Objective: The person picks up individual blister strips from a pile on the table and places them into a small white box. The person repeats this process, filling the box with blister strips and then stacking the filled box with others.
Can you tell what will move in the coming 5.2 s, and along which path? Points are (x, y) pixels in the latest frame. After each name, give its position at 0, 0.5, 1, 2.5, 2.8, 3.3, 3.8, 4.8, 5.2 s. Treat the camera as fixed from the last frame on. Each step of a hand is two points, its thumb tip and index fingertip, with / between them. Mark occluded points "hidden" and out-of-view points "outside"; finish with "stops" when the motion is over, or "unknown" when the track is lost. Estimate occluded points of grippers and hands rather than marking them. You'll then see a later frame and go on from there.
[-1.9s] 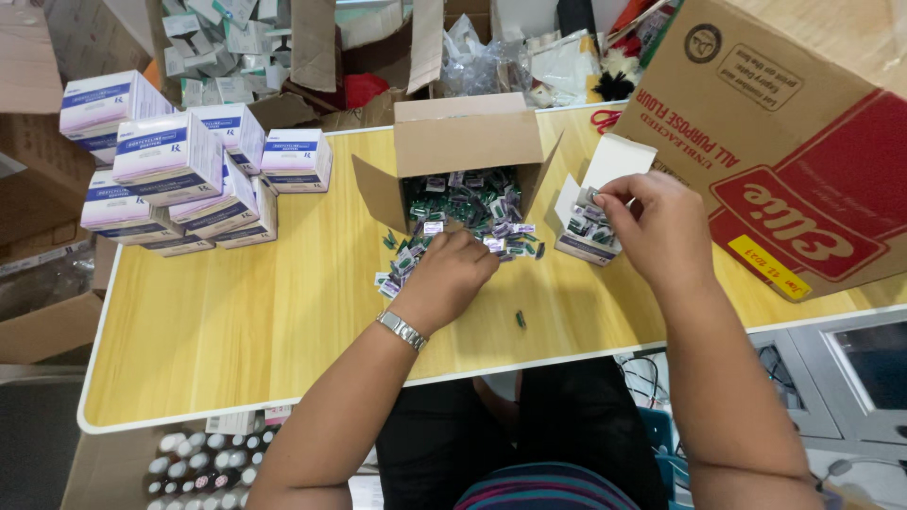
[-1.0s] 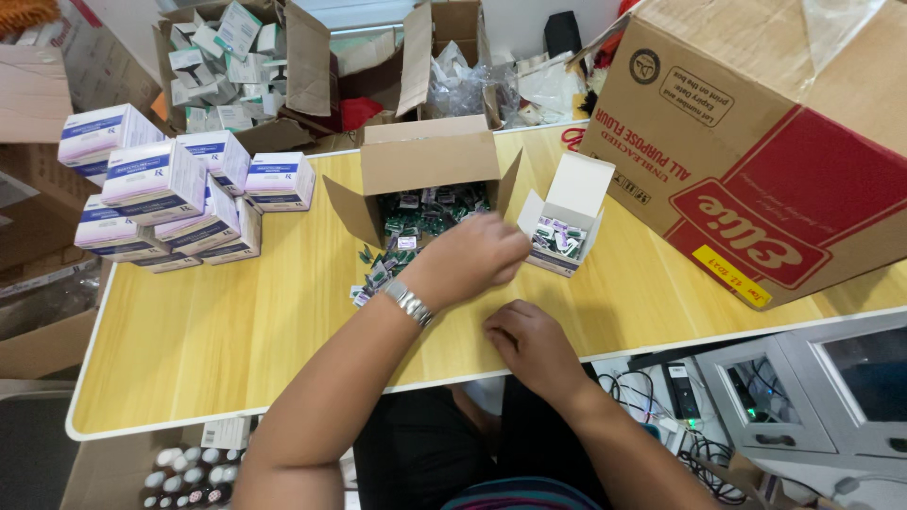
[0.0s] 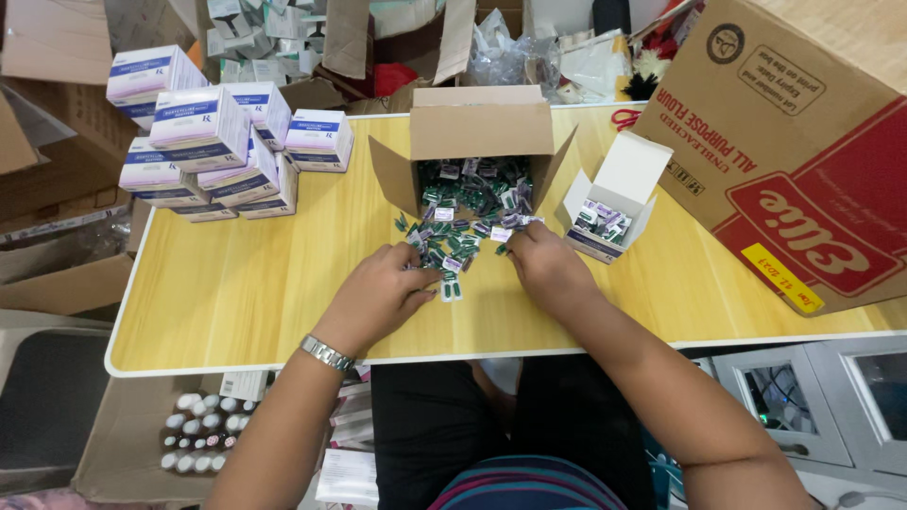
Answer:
bunch of green and purple blister strips: hidden hidden hidden hidden (449, 230) (448, 230) (469, 229) (527, 243) hidden
left hand: (430, 297)/(437, 279) (440, 282)/(435, 276) (445, 254)/(442, 252) (459, 259)/(459, 247) (454, 237)/(456, 227) (438, 217)/(450, 210) (459, 222)/(476, 209) (519, 238)/(529, 226) (515, 217)/(502, 193)
right hand: (511, 258)/(509, 245) (521, 253)/(528, 251) (591, 224)/(583, 209) (494, 253)/(483, 234) (487, 256)/(485, 243) (485, 258)/(482, 244) (562, 205)/(564, 194) (544, 255)/(545, 243) (610, 217)/(621, 181)

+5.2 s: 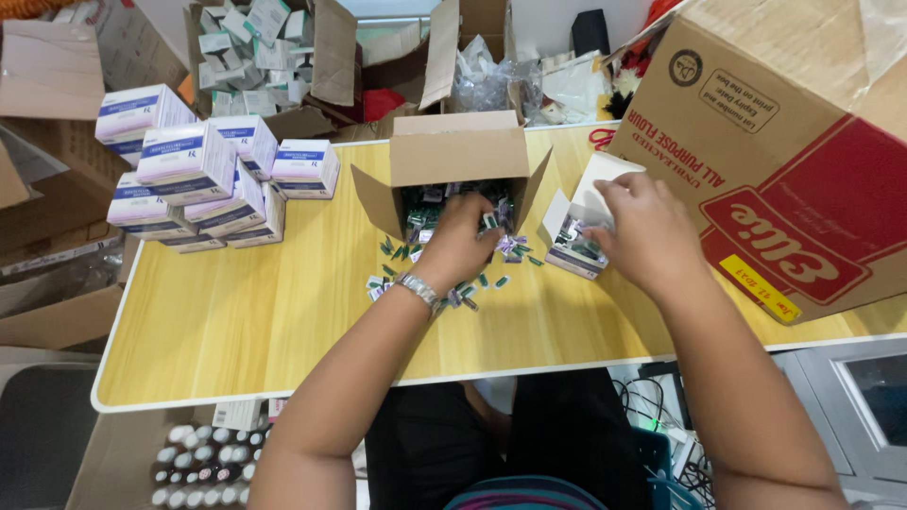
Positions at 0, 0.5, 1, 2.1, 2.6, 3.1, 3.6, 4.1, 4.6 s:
bunch of green and purple blister strips: hidden hidden (478, 239) (497, 250) (513, 257) hidden hidden hidden hidden
bunch of green and purple blister strips: hidden hidden hidden hidden hidden hidden hidden (430, 240) (457, 251)
left hand: (499, 230)/(486, 207) (489, 198)/(477, 179) (468, 222)/(495, 225) (487, 236)/(512, 230) (494, 239)/(522, 237) (437, 270)/(423, 258) (429, 290)/(409, 268) (425, 207)/(431, 230) (455, 226)/(457, 242)
right hand: (588, 228)/(596, 193) (552, 244)/(555, 231) (511, 240)/(506, 217) (533, 250)/(545, 213) (518, 269)/(513, 252) (591, 229)/(588, 203) (470, 307)/(479, 291) (492, 271)/(498, 264) (468, 250)/(466, 225)

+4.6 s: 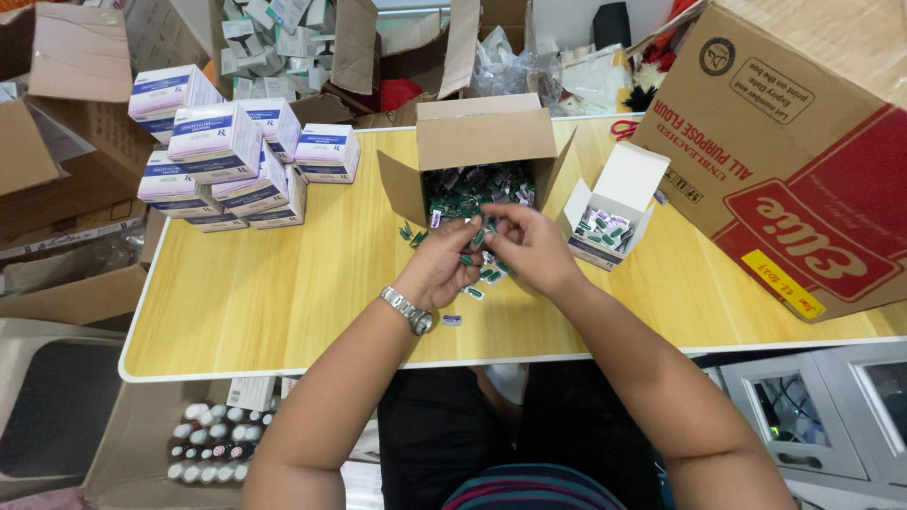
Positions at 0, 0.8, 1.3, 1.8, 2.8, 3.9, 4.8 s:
bunch of green and purple blister strips: (475, 241) (449, 240) (477, 250) (486, 253) (505, 267) hidden hidden
left hand: (473, 216)/(475, 231) (446, 212)/(460, 223) (467, 223)/(499, 222) (485, 245)/(511, 226) (480, 208)/(533, 241) (477, 248)/(467, 237) (477, 224)/(491, 217)
right hand: (486, 240)/(484, 215) (641, 185)/(650, 162) (657, 221)/(658, 216) (665, 201)/(662, 194) (518, 264)/(515, 251) (494, 236)/(491, 230) (498, 231)/(497, 219)

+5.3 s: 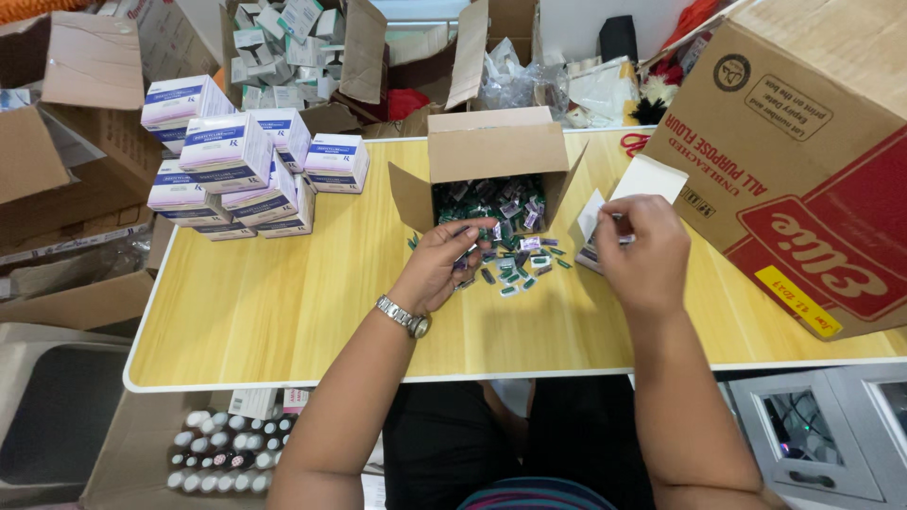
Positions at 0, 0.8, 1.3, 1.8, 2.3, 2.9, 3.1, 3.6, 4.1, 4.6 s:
left hand: (476, 230)/(494, 224) (481, 240)/(502, 241) (473, 234)/(495, 232) (466, 232)/(490, 235) (467, 232)/(497, 236) (466, 234)/(494, 238) (465, 233)/(488, 237) (465, 230)/(498, 235) (468, 232)/(500, 234) (453, 225)/(492, 236)
right hand: (596, 217)/(602, 207) (508, 256)/(503, 241) (540, 266)/(534, 246) (517, 260)/(515, 246) (545, 244)/(541, 236) (519, 257)/(516, 230) (488, 262)/(476, 242) (512, 247)/(507, 233) (554, 245)/(555, 221) (494, 253)/(499, 237)

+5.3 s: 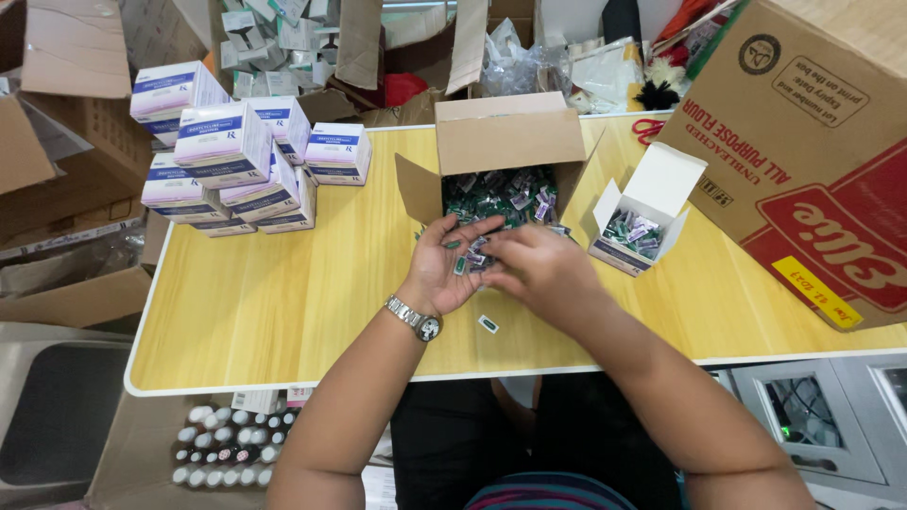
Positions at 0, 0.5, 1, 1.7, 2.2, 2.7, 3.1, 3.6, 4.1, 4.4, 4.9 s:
left hand: (451, 215)/(501, 222) (464, 225)/(498, 233) (501, 245)/(497, 243) (473, 231)/(478, 226) (483, 238)/(487, 215) (488, 236)/(489, 224) (535, 225)/(535, 213) (655, 232)/(644, 214) (523, 240)/(525, 215) (516, 251)/(523, 232) (535, 237)/(535, 223)
right hand: (491, 279)/(491, 252) (512, 241)/(501, 228) (650, 208)/(655, 194) (482, 222)/(474, 187) (512, 223)/(506, 213) (509, 234)/(500, 223) (507, 238)/(498, 223) (502, 227)/(479, 222) (520, 215)/(492, 204) (524, 218)/(492, 210) (532, 203)/(500, 210)

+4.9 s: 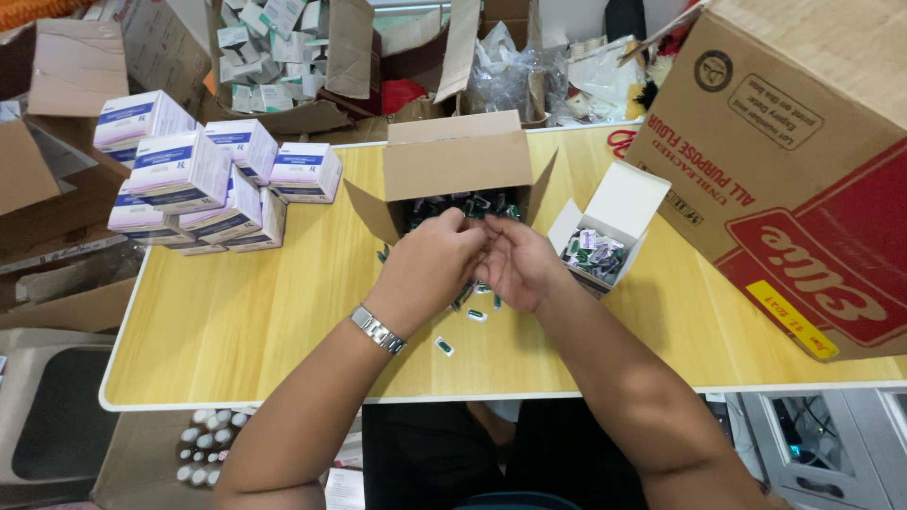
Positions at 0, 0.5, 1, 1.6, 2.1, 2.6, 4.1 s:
bunch of green and purple blister strips: hidden hidden hidden hidden (482, 250) (482, 265) (511, 257)
left hand: (481, 256)/(481, 242) (618, 231)/(619, 206) (421, 291)/(422, 269) (484, 268)/(490, 246) (481, 239)/(495, 239) (482, 249)/(499, 248) (502, 236)/(518, 230)
right hand: (490, 217)/(458, 225) (466, 234)/(445, 239) (558, 241)/(554, 230) (515, 297)/(516, 280) (493, 263)/(495, 241) (499, 269)/(503, 264) (526, 276)/(536, 256)

